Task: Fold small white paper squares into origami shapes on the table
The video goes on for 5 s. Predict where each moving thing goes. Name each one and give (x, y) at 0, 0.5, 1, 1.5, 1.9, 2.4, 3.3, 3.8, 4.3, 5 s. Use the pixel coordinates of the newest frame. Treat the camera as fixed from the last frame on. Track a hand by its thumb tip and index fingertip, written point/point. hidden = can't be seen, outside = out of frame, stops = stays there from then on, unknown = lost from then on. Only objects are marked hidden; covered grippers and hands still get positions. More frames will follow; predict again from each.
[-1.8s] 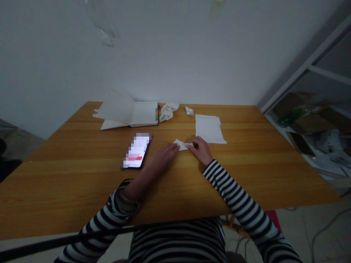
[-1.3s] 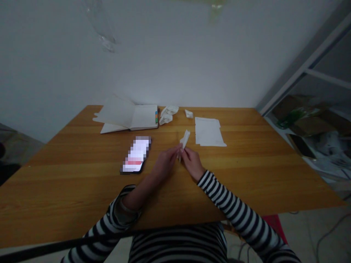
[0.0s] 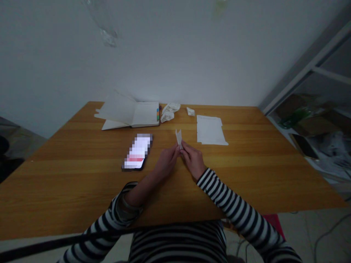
small folded white origami paper: (179, 140) (181, 143) (182, 144) (178, 142) (179, 153) (183, 149) (177, 144) (185, 144) (184, 149) (178, 148)
left hand: (180, 148)/(184, 152) (179, 149)/(184, 143) (180, 149)/(185, 147) (178, 149)/(181, 145) (175, 152)/(181, 139) (180, 153)/(184, 142) (178, 148)/(176, 138) (178, 147)/(180, 142) (181, 152)/(181, 153) (177, 146)/(175, 147)
right hand: (181, 151)/(179, 141) (181, 151)/(181, 139) (181, 151)/(181, 139) (183, 152)/(182, 138) (185, 153)/(179, 144) (192, 147)/(188, 148) (184, 150)/(190, 133) (189, 143)/(182, 140) (182, 154)/(180, 144) (184, 148)/(182, 147)

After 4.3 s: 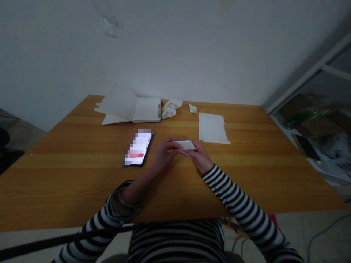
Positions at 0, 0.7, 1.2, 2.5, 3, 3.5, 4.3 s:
small folded white origami paper: (185, 146) (179, 145) (179, 148) (185, 154) (176, 147) (187, 145) (181, 144)
left hand: (183, 149)/(182, 150) (179, 143)/(176, 144) (178, 142)/(177, 142) (182, 147)/(184, 137) (173, 137)/(176, 133) (182, 147)/(177, 131) (182, 146)/(182, 134)
right hand: (184, 151)/(182, 141) (186, 145)/(183, 144) (184, 147)/(183, 147) (191, 141)/(178, 139) (180, 152)/(171, 150) (187, 144)/(183, 144) (180, 151)/(180, 135)

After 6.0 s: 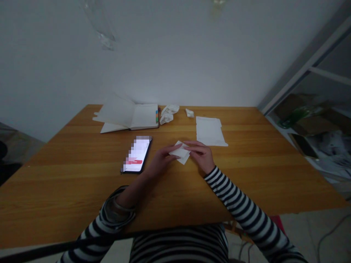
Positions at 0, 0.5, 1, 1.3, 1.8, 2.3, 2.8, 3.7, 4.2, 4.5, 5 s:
small folded white origami paper: (181, 153) (181, 152) (182, 150) (181, 149) (181, 154) (181, 151) (180, 152) (183, 154) (190, 146) (184, 148) (186, 146)
left hand: (180, 156)/(182, 145) (176, 154)/(181, 148) (177, 152)/(176, 147) (176, 149)/(174, 147) (178, 157)/(180, 147) (174, 146)/(178, 148) (174, 146)/(175, 142) (178, 149)/(179, 143) (185, 153)/(186, 149) (179, 150)/(179, 154) (181, 152)/(181, 152)
right hand: (188, 151)/(184, 148) (186, 156)/(181, 151) (188, 150)/(185, 146) (189, 149)/(188, 147) (187, 152)/(186, 151) (187, 149)/(188, 150) (187, 148)/(189, 147) (181, 153)/(183, 143) (191, 144)/(192, 138) (186, 150)/(186, 145) (187, 147)/(186, 146)

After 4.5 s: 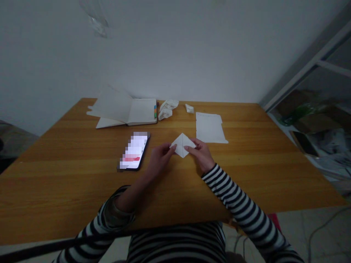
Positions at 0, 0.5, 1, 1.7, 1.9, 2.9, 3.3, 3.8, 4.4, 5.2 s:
small folded white origami paper: (183, 145) (184, 143) (182, 145) (182, 145) (181, 142) (180, 144) (182, 142) (179, 146) (184, 144) (174, 150)
left hand: (177, 147)/(178, 151) (180, 149)/(179, 149) (177, 147)/(178, 145) (177, 152)/(179, 148) (177, 148)/(178, 148) (169, 141)/(169, 134) (175, 145)/(177, 139) (172, 142)/(177, 147) (180, 154)/(186, 148) (177, 149)/(178, 143)
right hand: (184, 147)/(185, 142) (186, 144)/(185, 143) (188, 147)/(186, 144) (186, 150)/(186, 149) (186, 148)/(187, 151) (186, 143)/(188, 143) (188, 142)/(189, 141) (186, 145)/(187, 140) (180, 149)/(178, 143) (179, 150)/(179, 147)

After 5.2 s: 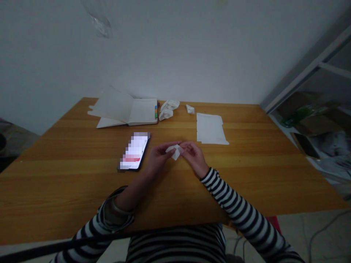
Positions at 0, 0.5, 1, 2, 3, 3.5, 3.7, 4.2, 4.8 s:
small folded white origami paper: (175, 151) (177, 151) (175, 152) (180, 151) (180, 153) (183, 154) (176, 147) (178, 145) (180, 150)
left hand: (178, 150)/(178, 144) (177, 147)/(178, 144) (174, 146)/(171, 137) (177, 153)/(179, 151) (178, 148)/(180, 144) (183, 153)/(184, 144) (178, 148)/(176, 139) (177, 147)/(181, 146) (176, 146)/(181, 149)
right hand: (179, 151)/(179, 148) (175, 154)/(175, 160) (177, 154)/(178, 145) (183, 155)/(184, 150) (184, 148)/(188, 143) (182, 150)/(181, 146) (176, 156)/(181, 139) (184, 154)/(176, 147) (186, 152)/(183, 144)

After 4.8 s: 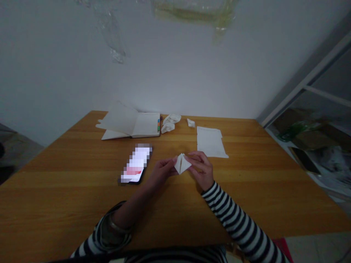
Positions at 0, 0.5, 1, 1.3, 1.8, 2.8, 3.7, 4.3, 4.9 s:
small folded white origami paper: (182, 164) (180, 163) (183, 160) (182, 161) (181, 158) (180, 158) (174, 177) (175, 176) (179, 170)
left hand: (178, 159)/(183, 162) (179, 161)/(180, 154) (182, 163)/(183, 161) (180, 161)/(173, 151) (180, 159)/(180, 157) (171, 155)/(169, 159) (176, 164)/(175, 164) (176, 166)/(179, 162) (181, 162)/(182, 158)
right hand: (188, 165)/(186, 157) (186, 169)/(181, 166) (186, 161)/(188, 162) (184, 162)/(189, 157) (183, 164)/(183, 155) (193, 155)/(192, 158) (176, 177)/(174, 177) (178, 174)/(173, 173) (181, 165)/(178, 166)

